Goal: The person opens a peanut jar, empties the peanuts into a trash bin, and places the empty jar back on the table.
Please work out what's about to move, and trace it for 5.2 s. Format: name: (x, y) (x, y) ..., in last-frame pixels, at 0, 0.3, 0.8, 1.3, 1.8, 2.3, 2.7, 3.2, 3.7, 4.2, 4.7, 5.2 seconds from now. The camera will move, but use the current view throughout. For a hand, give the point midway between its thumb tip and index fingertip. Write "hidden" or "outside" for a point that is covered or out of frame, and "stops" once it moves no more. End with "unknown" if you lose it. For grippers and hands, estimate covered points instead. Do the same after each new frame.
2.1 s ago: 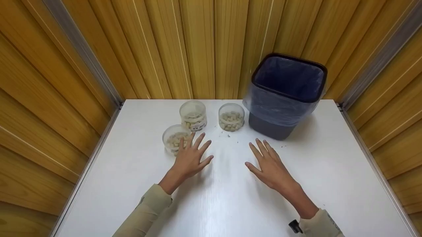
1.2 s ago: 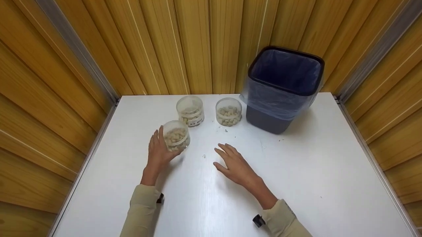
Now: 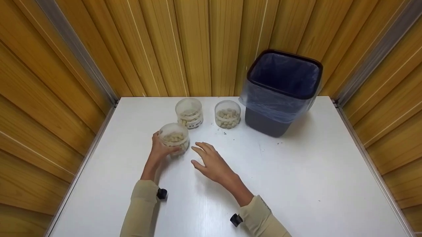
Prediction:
clear plastic peanut jar: (175, 140) (175, 139) (181, 139) (202, 140) (217, 143) (218, 145) (218, 147) (218, 146) (219, 151) (218, 150) (220, 147) (218, 151)
clear round plastic lid: (173, 134) (174, 134) (181, 134) (205, 138) (220, 142) (222, 144) (224, 147) (225, 146) (226, 150) (226, 149) (228, 146) (226, 151)
left hand: (174, 141) (176, 139) (183, 140) (206, 142) (222, 148) (225, 149) (227, 150) (225, 149) (227, 152) stops
right hand: (195, 156) (195, 153) (198, 147) (211, 138) (219, 141) (220, 144) (222, 148) (222, 150) (225, 161) (225, 151) (226, 145) (224, 156)

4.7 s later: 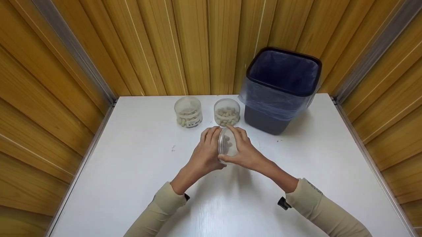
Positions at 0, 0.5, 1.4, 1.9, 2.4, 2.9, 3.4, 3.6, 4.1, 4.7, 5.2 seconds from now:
clear round plastic lid: (228, 144) (226, 149) (234, 146) (242, 144) (241, 141) (241, 143) (239, 145) stops
left hand: (227, 150) (226, 152) (222, 152) stops
right hand: (226, 143) (224, 154) (234, 156) (240, 147) (243, 143) (246, 145) (246, 146) (244, 148) (245, 150) (264, 129) (309, 105)

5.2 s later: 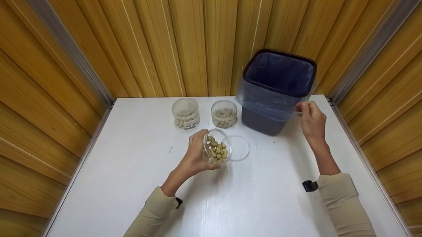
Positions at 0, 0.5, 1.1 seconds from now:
right hand: (304, 106) (310, 94) (310, 94)

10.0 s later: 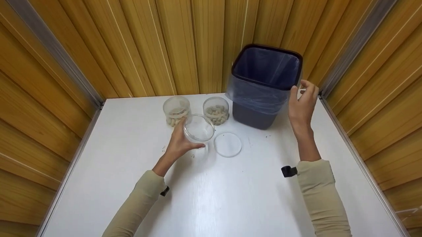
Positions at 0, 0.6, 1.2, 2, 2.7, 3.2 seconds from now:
clear plastic peanut jar: (198, 130) (198, 142) (200, 144) stops
left hand: (200, 133) (199, 146) (200, 147) (197, 142) (197, 123) (206, 113)
right hand: (301, 86) (249, 116) (239, 135) (238, 138) (243, 140) (240, 136)

